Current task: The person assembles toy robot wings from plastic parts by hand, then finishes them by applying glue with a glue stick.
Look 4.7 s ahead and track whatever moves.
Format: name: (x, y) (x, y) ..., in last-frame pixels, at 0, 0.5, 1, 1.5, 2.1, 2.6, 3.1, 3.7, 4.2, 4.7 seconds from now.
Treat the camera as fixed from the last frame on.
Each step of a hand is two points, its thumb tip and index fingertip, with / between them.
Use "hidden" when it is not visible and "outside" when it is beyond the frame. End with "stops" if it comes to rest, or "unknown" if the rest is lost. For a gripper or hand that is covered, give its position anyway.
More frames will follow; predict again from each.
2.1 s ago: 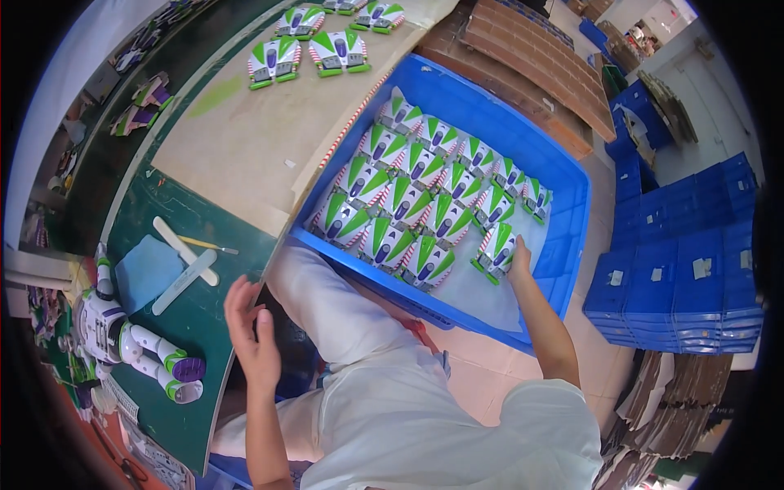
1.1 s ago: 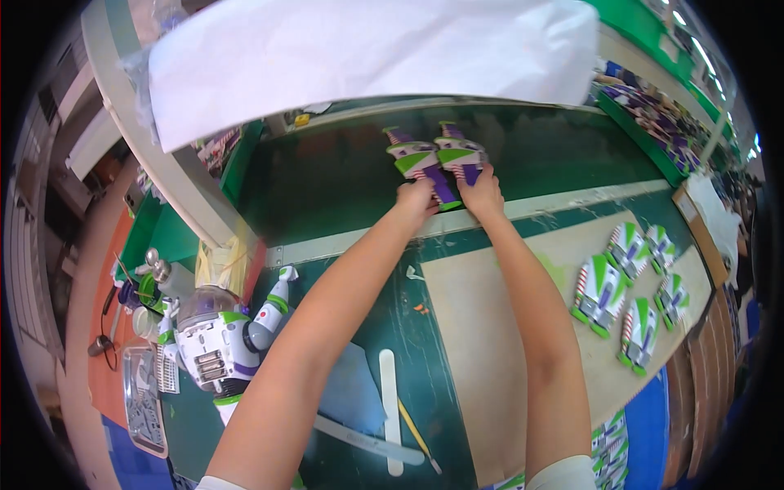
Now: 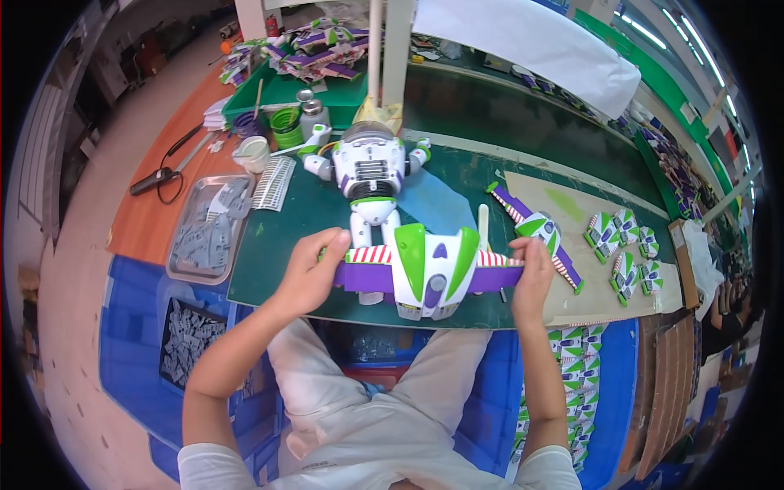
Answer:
white and green toy wing pack with purple wings: (434, 269) (378, 297) (356, 274) (355, 186) (355, 163) (356, 155) (380, 149) (378, 182) (414, 244) (440, 282)
left hand: (346, 235)/(338, 262) (309, 245)/(340, 256) (289, 242)/(330, 234) (321, 205)/(342, 196) (349, 167)/(345, 162) (272, 164)/(283, 158) (360, 156)/(354, 137) (384, 223)/(335, 171) (407, 274)/(378, 213) (418, 307)/(416, 269)
right hand: (537, 242)/(514, 246) (386, 295)/(388, 263) (356, 298)/(376, 250) (376, 183)/(390, 148) (369, 140)/(370, 121) (370, 138)/(376, 122) (453, 114)/(462, 110) (436, 192)/(429, 169) (452, 264)/(474, 216) (430, 318)/(449, 286)

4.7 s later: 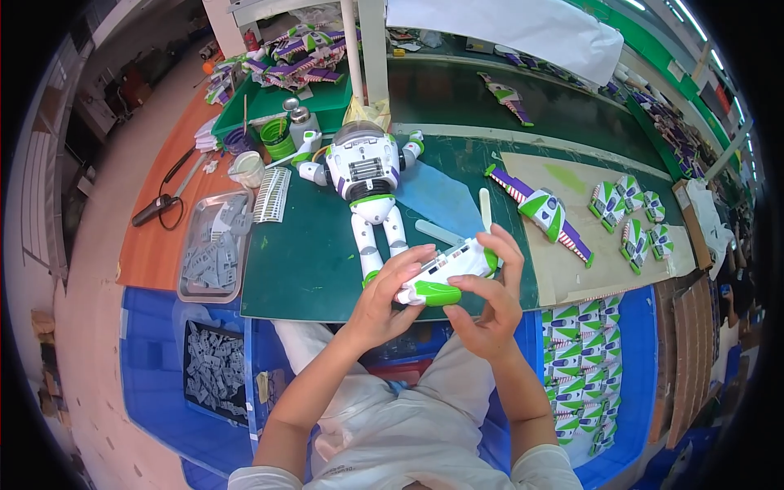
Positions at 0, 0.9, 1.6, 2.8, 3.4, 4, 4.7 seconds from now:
white and green toy wing pack with purple wings: (446, 272) (570, 441) (550, 430) hidden hidden hidden hidden
white and green toy wing pack with purple wings: (543, 213) (543, 213) (543, 213) (450, 254) (452, 263) stops
gray and white sanding file: (442, 234) (442, 234) (442, 234) (500, 216) (486, 334) (482, 338) (477, 334)
left hand: (428, 300)/(421, 263) (538, 334)/(539, 301) (555, 250)/(555, 251) (459, 330)/(455, 316) (440, 324)/(456, 330) stops
right hand: (440, 309)/(456, 275) (593, 445)/(585, 435) (579, 382)/(589, 372) (505, 235)/(509, 221) (486, 348)/(469, 327) (476, 346)/(460, 326) (469, 343)/(455, 326)

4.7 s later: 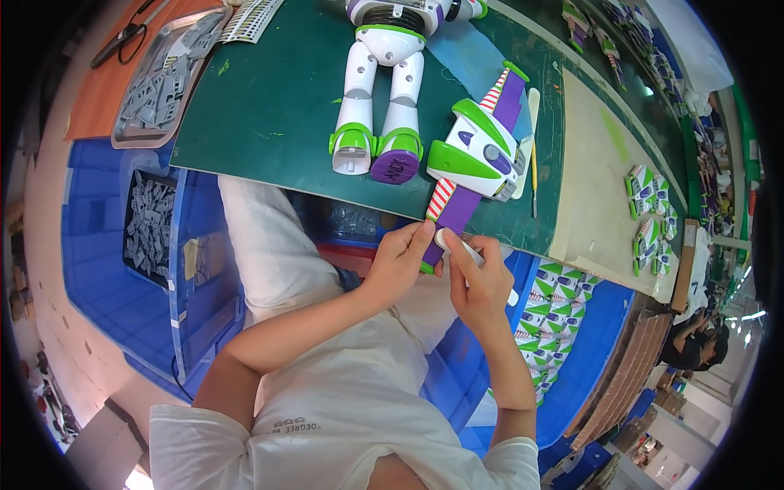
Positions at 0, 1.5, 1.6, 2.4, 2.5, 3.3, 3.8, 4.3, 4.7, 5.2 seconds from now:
white and green toy wing pack with purple wings: (475, 152) (482, 161) (491, 166) (415, 171) (372, 168) (293, 61) outside outside outside outside
gray and white sanding file: (475, 261) (563, 172) stops
left hand: (430, 223)/(449, 241) (434, 258)/(434, 254) (428, 264)/(426, 260) (226, 68)/(243, 112) (233, 62)/(289, 78) (255, 29)/(303, 35) (325, 6)/(338, 7) outside outside outside
right hand: (456, 263)/(448, 237) (562, 143)/(567, 118) (565, 124)/(567, 102) (404, 198)/(404, 137) (373, 181)/(380, 133) (324, 107)/(345, 5) outside outside outside outside

